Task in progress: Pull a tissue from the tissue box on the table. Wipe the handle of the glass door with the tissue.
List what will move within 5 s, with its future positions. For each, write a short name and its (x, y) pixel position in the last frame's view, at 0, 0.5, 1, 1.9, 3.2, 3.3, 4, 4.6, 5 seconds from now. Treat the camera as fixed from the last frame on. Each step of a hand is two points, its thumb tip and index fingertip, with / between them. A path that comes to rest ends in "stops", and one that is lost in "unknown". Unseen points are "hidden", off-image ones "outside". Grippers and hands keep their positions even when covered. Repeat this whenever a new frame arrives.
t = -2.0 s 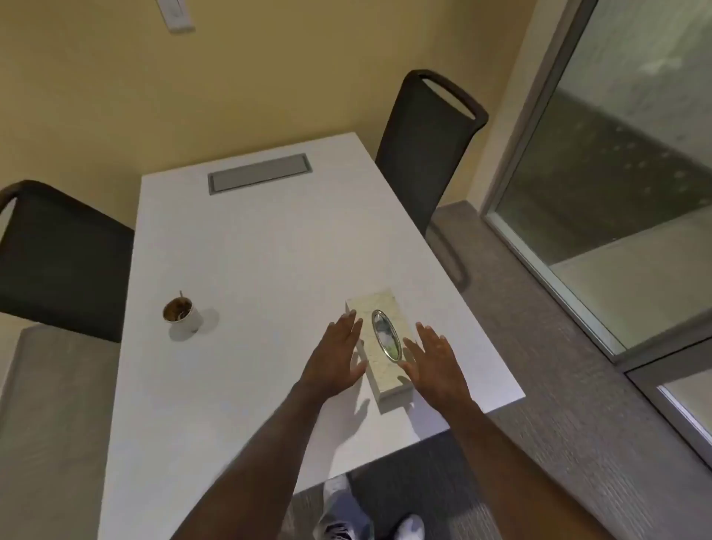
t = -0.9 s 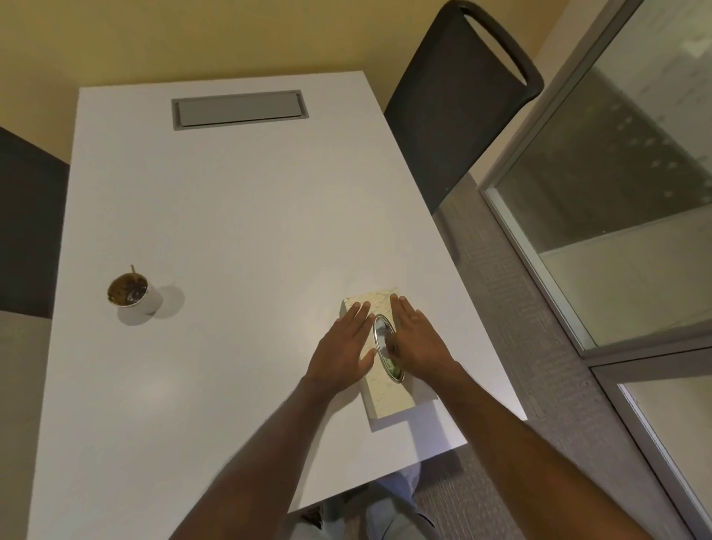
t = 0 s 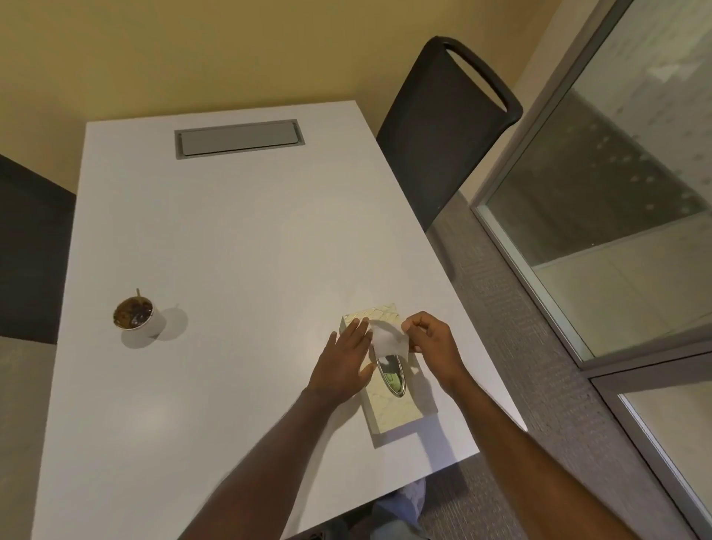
white paper tissue: (390, 341) (446, 305) (672, 372) outside outside outside outside outside outside
left hand: (371, 362)/(369, 333) (434, 286)/(431, 303) (675, 349)/(664, 357) outside outside outside outside outside outside
right hand: (406, 325)/(403, 333) (478, 287)/(468, 290) outside outside outside outside outside outside outside

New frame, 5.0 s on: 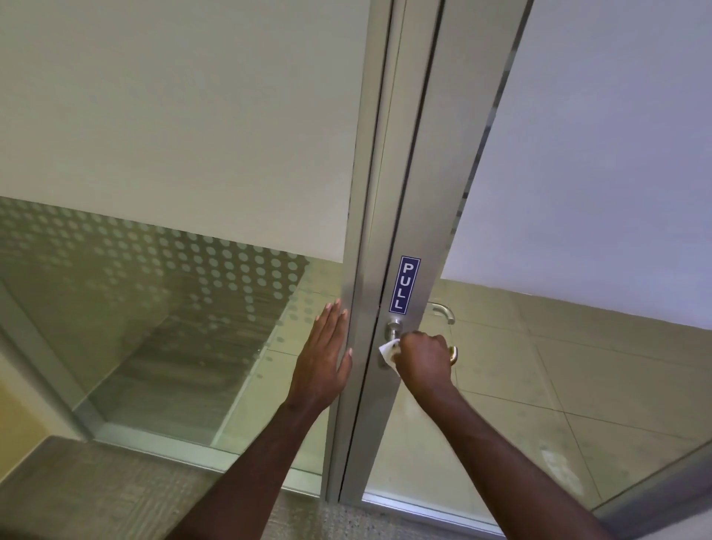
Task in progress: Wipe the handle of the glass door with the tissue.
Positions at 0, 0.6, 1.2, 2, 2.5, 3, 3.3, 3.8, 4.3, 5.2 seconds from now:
white paper tissue: (390, 352) (386, 343) (388, 340) (457, 351) (476, 367) (462, 365) (460, 356) (447, 357) (446, 362) (434, 368)
left hand: (349, 348)/(341, 307) (357, 348)/(349, 310) (374, 357)/(369, 318) (390, 356)/(393, 319) (483, 356)/(471, 333) (463, 365)/(462, 361) (437, 356)/(436, 354) (433, 343)/(437, 351) (435, 349)/(431, 351) (429, 374)/(430, 374)
right hand: (408, 356)/(404, 354) (394, 346)/(398, 351) (393, 347)/(397, 347) (477, 362)/(461, 348) (479, 368)/(471, 350) (468, 366)/(471, 366) (489, 346)/(465, 361) (464, 363)/(453, 345) (461, 361)/(461, 347) (435, 356)/(433, 357)

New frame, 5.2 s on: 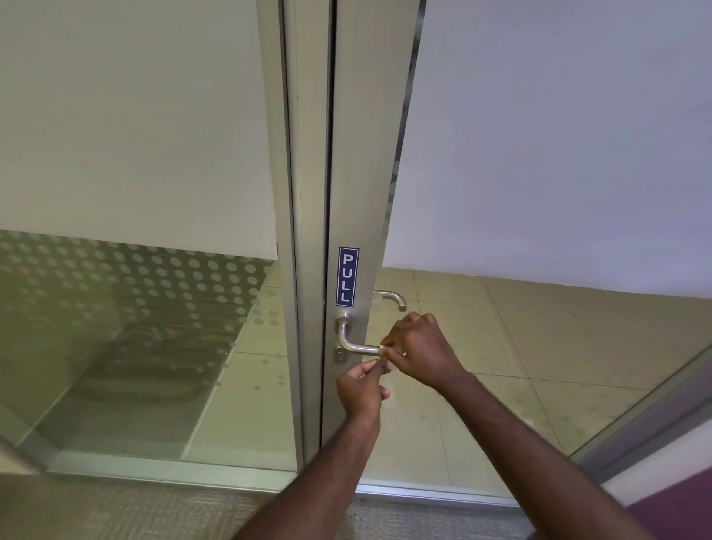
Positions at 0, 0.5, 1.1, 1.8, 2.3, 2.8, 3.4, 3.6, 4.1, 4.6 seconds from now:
white paper tissue: (386, 359) hidden hidden (342, 330) hidden hidden (336, 333) (338, 334) (342, 334) (365, 335)
left hand: (383, 365)/(382, 365) (319, 386)/(303, 347) (330, 367)/(316, 326) (321, 352)/(307, 311) (324, 352)/(307, 310) (301, 352)/(297, 316) (306, 355)/(298, 317) (305, 355)/(299, 318) (308, 357)/(301, 320) (325, 348)/(320, 312)
right hand: (385, 347)/(384, 347) (368, 354)/(370, 355) (376, 352)/(364, 336) (340, 333)/(343, 330) (336, 326)/(344, 321) (336, 336)/(340, 321) (343, 328)/(347, 329) (339, 329)/(350, 316) (338, 335)/(349, 319) (350, 352)/(350, 325)

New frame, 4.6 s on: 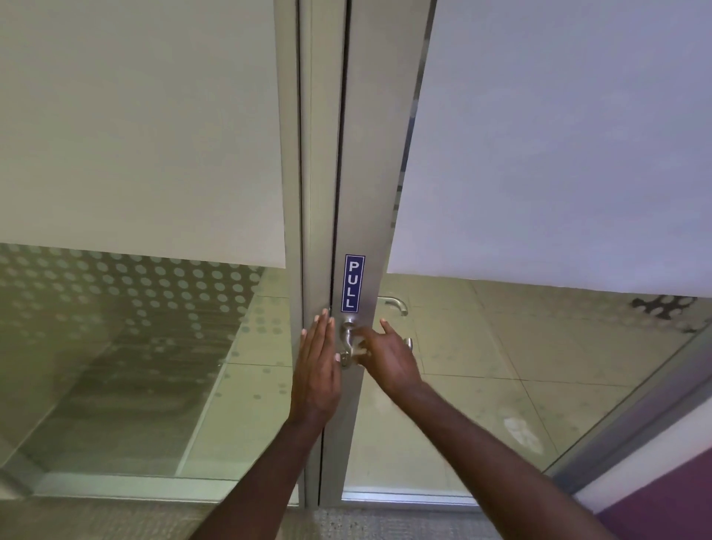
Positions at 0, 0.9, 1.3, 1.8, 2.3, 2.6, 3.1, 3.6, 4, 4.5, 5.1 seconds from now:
white paper tissue: (370, 340) (409, 341) (399, 354) (404, 350) (404, 348) (407, 344) (400, 351) (406, 344) (376, 367) (333, 312) (340, 341)
left hand: (334, 353)/(327, 318) (346, 349)/(339, 311) (346, 357)/(339, 318) (317, 365)/(310, 326) (309, 368)/(302, 332) (324, 364)/(318, 327) (325, 367)/(319, 330) (327, 364)/(320, 326) (327, 362)/(320, 325) (306, 364)/(299, 331) (299, 366)/(292, 330)
right hand: (357, 356)/(355, 330) (418, 346)/(407, 332) (401, 365)/(395, 354) (401, 363)/(402, 350) (410, 350)/(409, 337) (418, 354)/(409, 335) (407, 370)/(395, 346) (410, 348)/(400, 343) (370, 375)/(372, 363) (333, 321)/(332, 310) (344, 348)/(341, 344)

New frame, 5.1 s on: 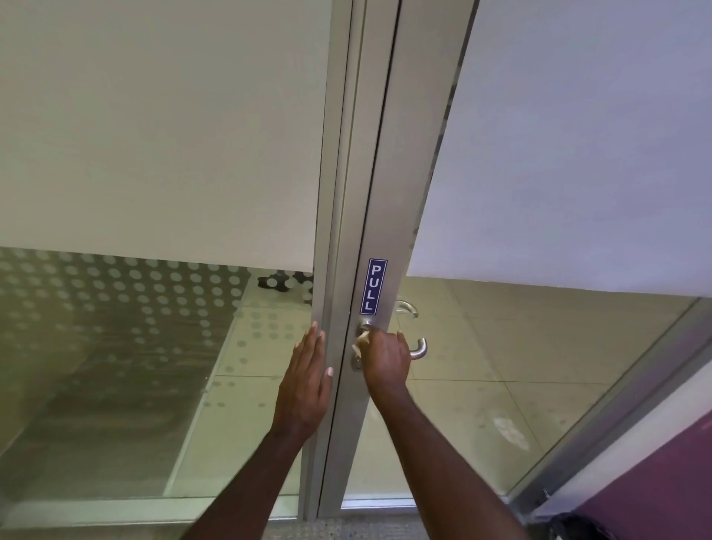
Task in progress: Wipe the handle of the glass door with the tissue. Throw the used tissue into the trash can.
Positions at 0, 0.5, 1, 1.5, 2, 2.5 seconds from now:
white paper tissue: (362, 342) (367, 352) (443, 344) (546, 365) outside outside
left hand: (327, 367)/(318, 332) (339, 371)/(331, 334) (380, 374)/(373, 337) (546, 366)/(543, 354) outside/(711, 412) (711, 432)/outside
right hand: (366, 349)/(363, 345) (371, 352)/(369, 346) (453, 349)/(444, 346) (545, 355)/(542, 366) outside outside

